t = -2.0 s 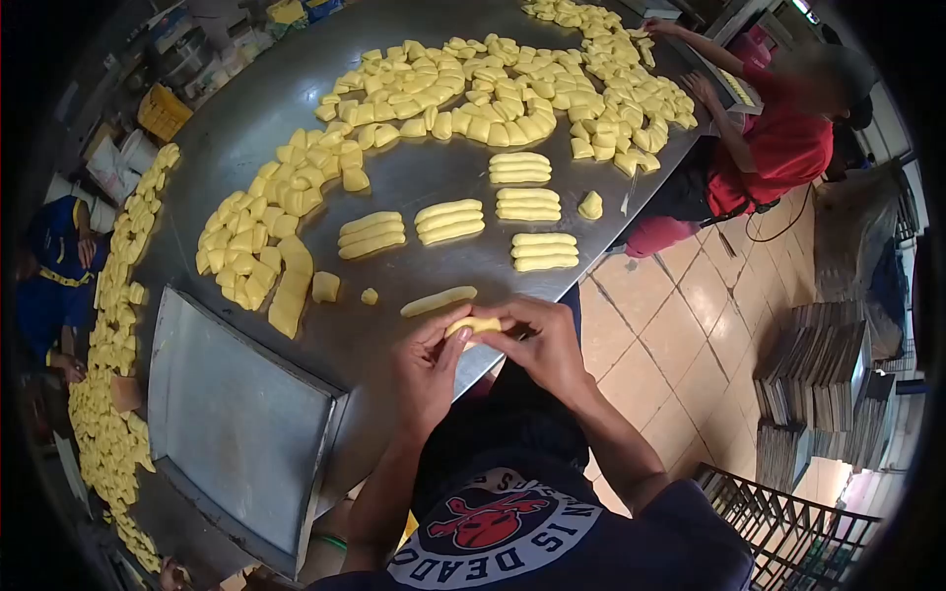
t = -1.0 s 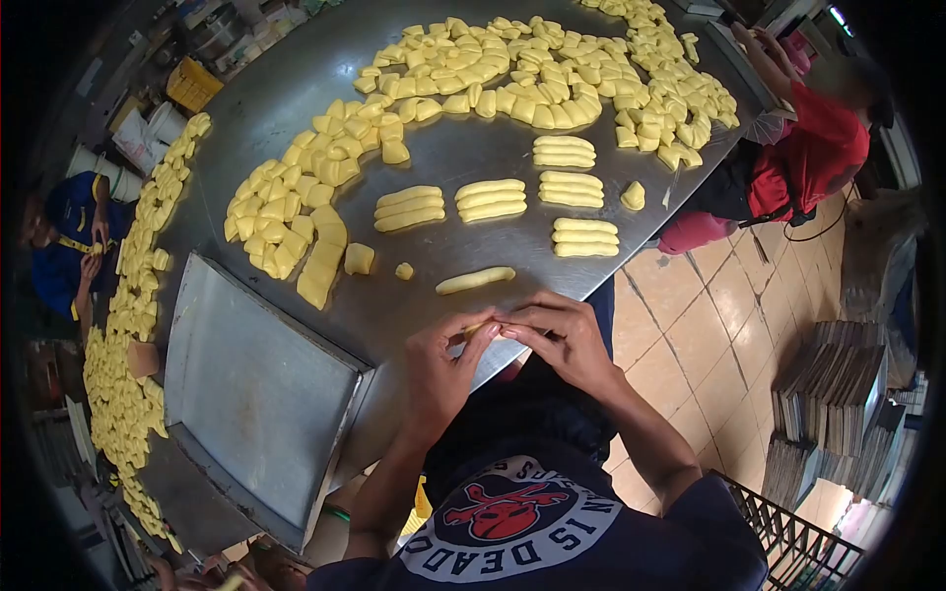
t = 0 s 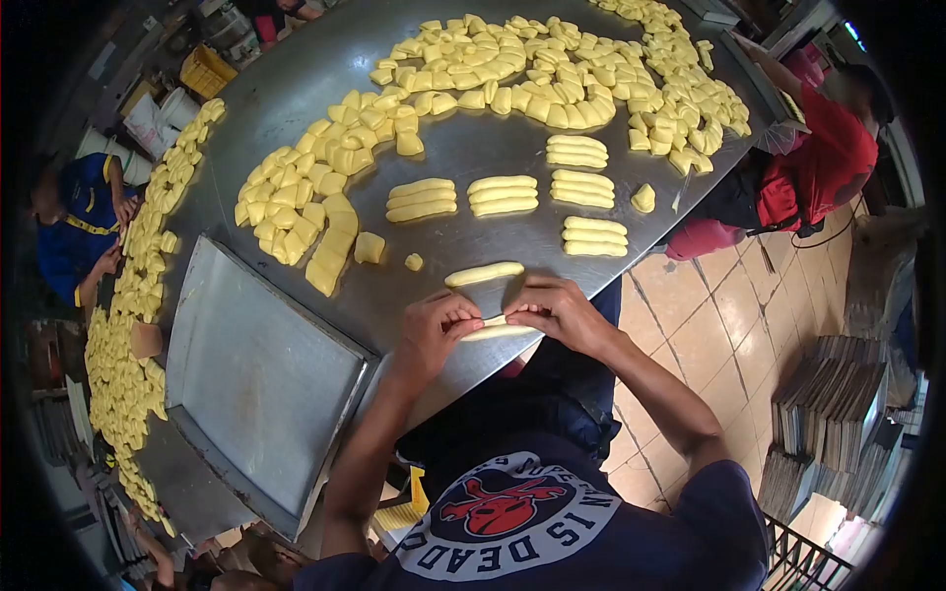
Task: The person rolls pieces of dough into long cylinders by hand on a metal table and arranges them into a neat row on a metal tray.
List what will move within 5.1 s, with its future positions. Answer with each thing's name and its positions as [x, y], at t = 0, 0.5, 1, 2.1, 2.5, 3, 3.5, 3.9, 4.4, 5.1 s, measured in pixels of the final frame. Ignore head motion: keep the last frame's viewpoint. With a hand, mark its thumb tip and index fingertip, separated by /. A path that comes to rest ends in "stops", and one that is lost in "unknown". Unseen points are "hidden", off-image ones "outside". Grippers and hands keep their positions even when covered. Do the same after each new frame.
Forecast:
yellow dough piece: [495, 329] [500, 324] [499, 326] [498, 323] [500, 322] [499, 318] [497, 315] [496, 313] [495, 311] [487, 282]
left hand: [485, 321]/[476, 311] [481, 324]/[453, 310] [478, 311]/[451, 298] [492, 314]/[463, 303] [499, 314]/[459, 296] [497, 310]/[456, 299] [491, 304]/[449, 298] [477, 305]/[439, 305] [463, 308]/[445, 303] [463, 299]/[459, 269]
right hand: [510, 320]/[510, 309] [526, 321]/[546, 308] [518, 309]/[553, 300] [507, 312]/[536, 298] [509, 313]/[542, 299] [504, 308]/[539, 294] [504, 307]/[543, 293] [516, 305]/[553, 291] [522, 306]/[531, 291] [515, 292]/[506, 264]

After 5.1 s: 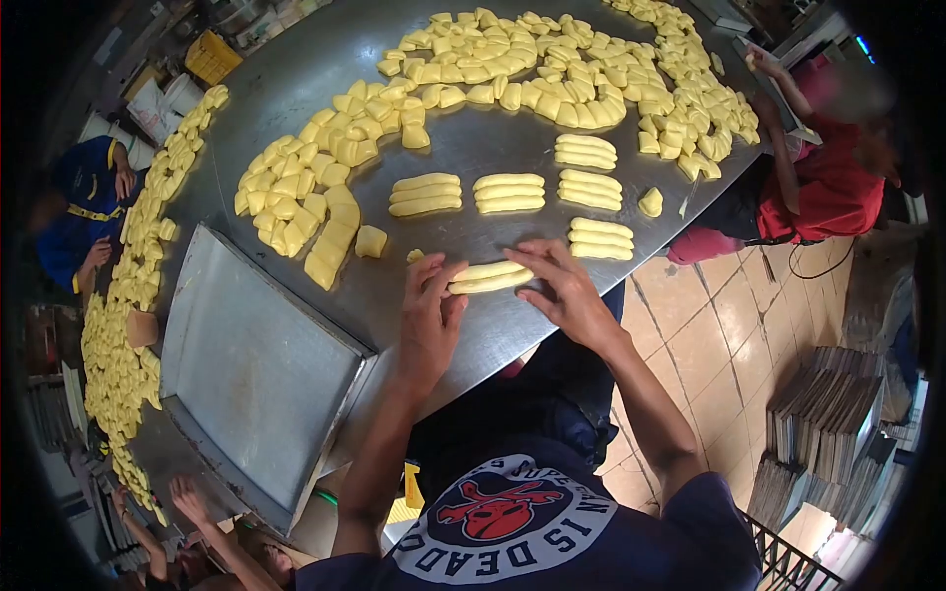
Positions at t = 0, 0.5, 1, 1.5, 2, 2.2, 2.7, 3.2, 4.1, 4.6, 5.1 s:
yellow dough piece: [491, 282] [500, 268] stops
yellow dough cylinder: [488, 270] [499, 258] stops
yellow dough piece: [650, 202] [650, 202] [650, 202] [652, 205] [553, 286] [545, 294] [526, 304] [518, 306] [510, 327] stops
left hand: [465, 298]/[463, 268] [478, 281]/[484, 252] [473, 280]/[480, 251] [568, 302]/[564, 243] [537, 292]/[538, 271] [531, 297]/[528, 268] [511, 299]/[518, 286] [515, 320]/[522, 292] [496, 320]/[495, 312] [498, 314]/[470, 297] [497, 318]/[478, 300]
right hand: [519, 293]/[511, 263] [525, 282]/[515, 250] [542, 271]/[536, 253] [652, 195]/[657, 179] [554, 302]/[553, 268] [549, 303]/[551, 276] [544, 305]/[535, 288] [531, 321]/[525, 290] [516, 322]/[515, 312] [515, 311]/[534, 294] [523, 321]/[538, 312]

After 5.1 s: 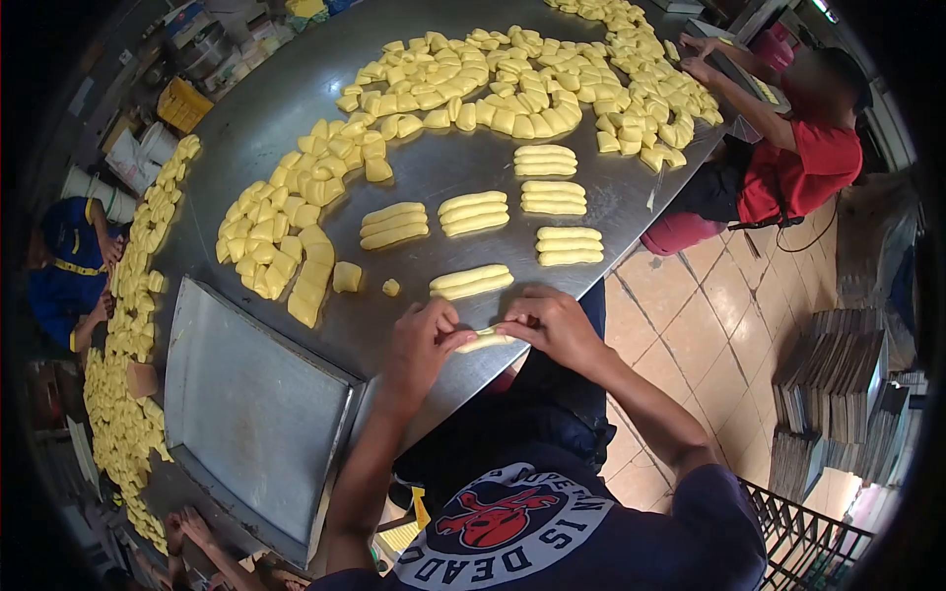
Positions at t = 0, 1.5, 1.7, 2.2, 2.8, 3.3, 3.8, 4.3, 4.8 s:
yellow dough piece: [473, 287] [473, 287] [473, 287] [473, 287] [473, 287] [473, 287] [473, 287] [470, 288] [472, 259]
yellow dough cylinder: [470, 275] [470, 275] [470, 275] [470, 275] [470, 275] [470, 275] [470, 275] [466, 277] [472, 249]
yellow dough piece: [485, 340] [485, 336] [486, 337] [486, 334] [484, 328] [482, 326] [476, 325] [474, 299] [474, 271]
left hand: [475, 337]/[454, 322] [474, 331]/[441, 324] [481, 333]/[442, 319] [482, 327]/[439, 315] [471, 325]/[432, 319] [456, 327]/[422, 326] [460, 336]/[460, 318] [452, 308]/[446, 270] [451, 284]/[444, 249]
right hand: [500, 336]/[515, 325] [499, 325]/[529, 309] [493, 338]/[525, 319] [493, 326]/[528, 311] [495, 319]/[533, 304] [502, 315]/[537, 304] [512, 328]/[501, 310] [499, 305]/[480, 255] [512, 270]/[500, 237]

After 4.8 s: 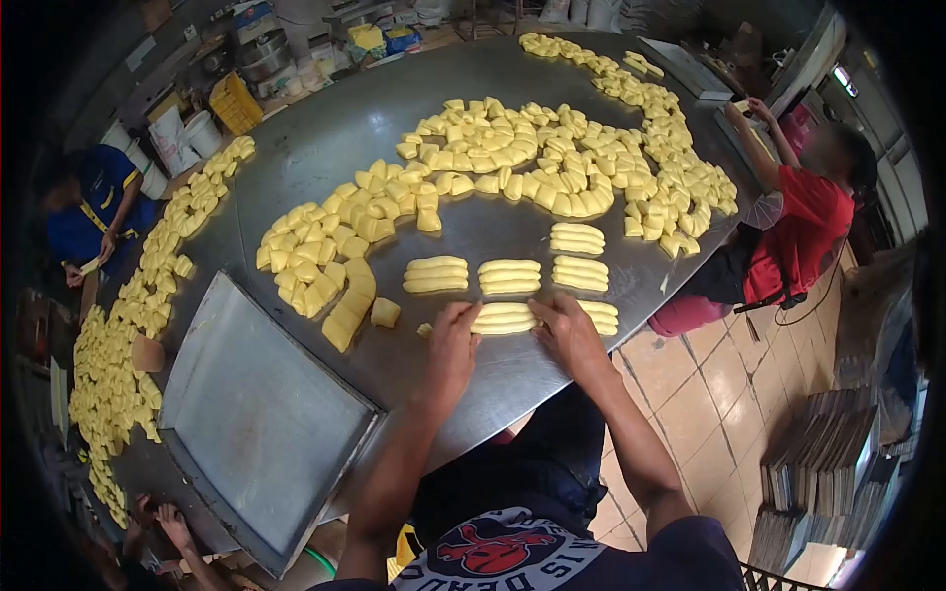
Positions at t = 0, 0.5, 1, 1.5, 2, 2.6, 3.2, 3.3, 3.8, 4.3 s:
yellow dough piece: [429, 222] [429, 222] [460, 283] [529, 354] [518, 370] [516, 367] [512, 374] [522, 372] [516, 384] [507, 390]
left hand: [481, 336]/[481, 305] [508, 369]/[480, 318] [435, 363]/[434, 340] [518, 365]/[520, 342] [517, 371]/[522, 344] [505, 374]/[507, 342] [509, 371]/[510, 358] [513, 374]/[515, 364] [507, 380]/[503, 373] [495, 388]/[484, 378]
right hand: [538, 332]/[532, 301] [429, 241]/[432, 217] [463, 301]/[456, 255] [530, 371]/[534, 330] [520, 379]/[524, 357] [541, 361]/[536, 347] [525, 379]/[525, 354] [532, 367]/[531, 347] [522, 380]/[516, 369] [515, 389]/[524, 374]

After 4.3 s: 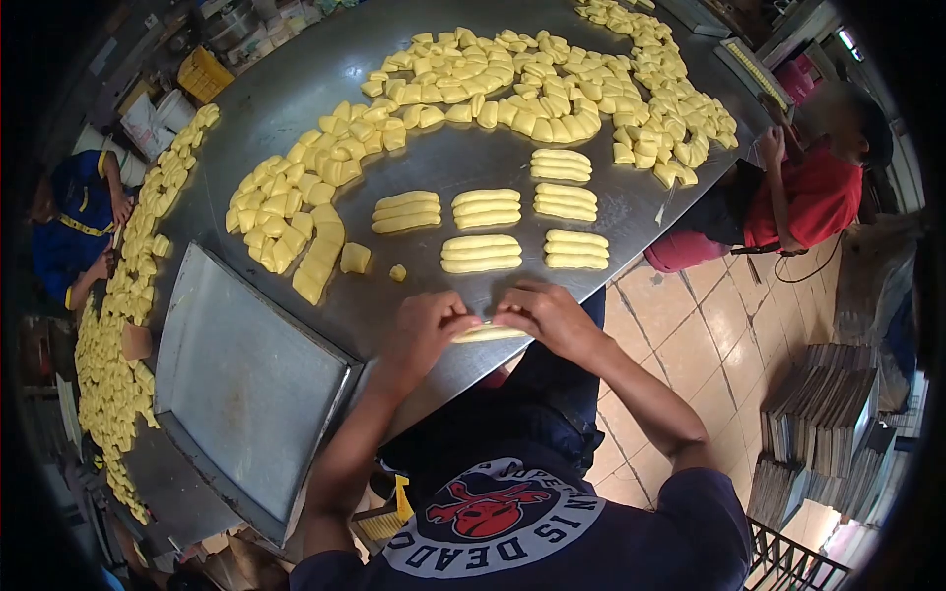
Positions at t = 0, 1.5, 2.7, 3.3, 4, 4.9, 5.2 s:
yellow dough piece: [488, 332] [493, 325] [488, 322] [485, 319] [471, 312] [483, 291] [483, 291]
yellow dough piece: [355, 259] [355, 259] [355, 259] [355, 259] [355, 259] [350, 260] [390, 286]
left hand: [475, 330]/[463, 320] [473, 314]/[452, 297] [490, 324]/[447, 306] [466, 316]/[431, 306] [471, 321]/[464, 300] [419, 350]/[411, 324] [400, 329]/[391, 310]
right hand: [496, 331]/[506, 314] [518, 313]/[546, 309] [497, 320]/[534, 307] [505, 305]/[543, 301] [499, 322]/[495, 301] [347, 261]/[350, 247] [394, 300]/[388, 260]

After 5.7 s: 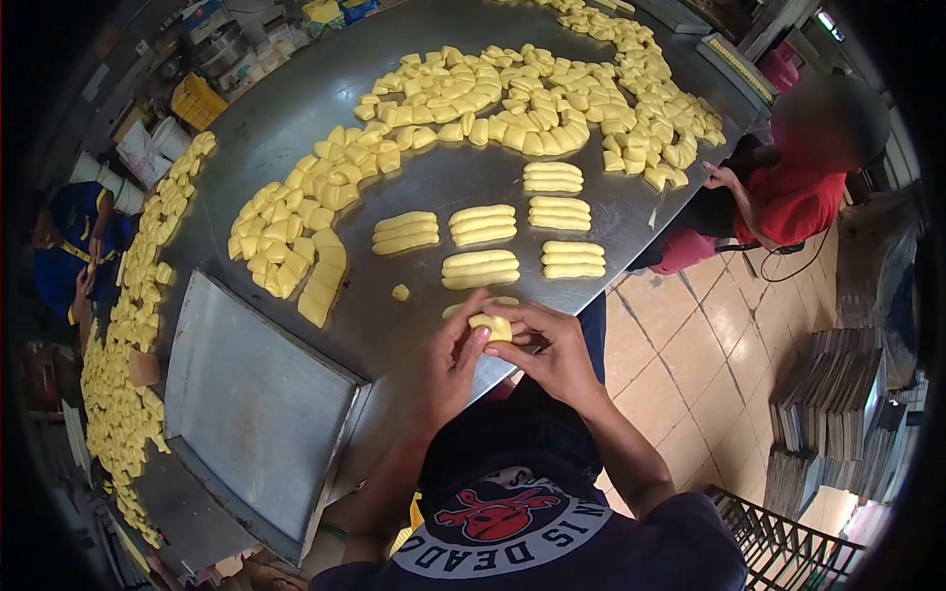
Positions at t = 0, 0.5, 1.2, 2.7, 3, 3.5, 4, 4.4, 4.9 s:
yellow dough piece: [491, 328] [494, 343] [501, 345] [492, 345] [491, 347] [493, 349] [492, 347] stops
left hand: [483, 326]/[481, 298] [486, 348]/[491, 324] [480, 354]/[485, 341] [471, 346]/[444, 337] [475, 334]/[440, 332] [482, 340]/[453, 333] [495, 343]/[460, 333] [484, 336]/[442, 327] [487, 338]/[444, 326]
right hand: [492, 346]/[488, 311] [510, 339]/[503, 328] [497, 342]/[489, 331] [524, 344]/[522, 333] [518, 333]/[543, 321] [507, 326]/[535, 319] [499, 343]/[512, 330] [500, 336]/[530, 326] [496, 334]/[534, 322]

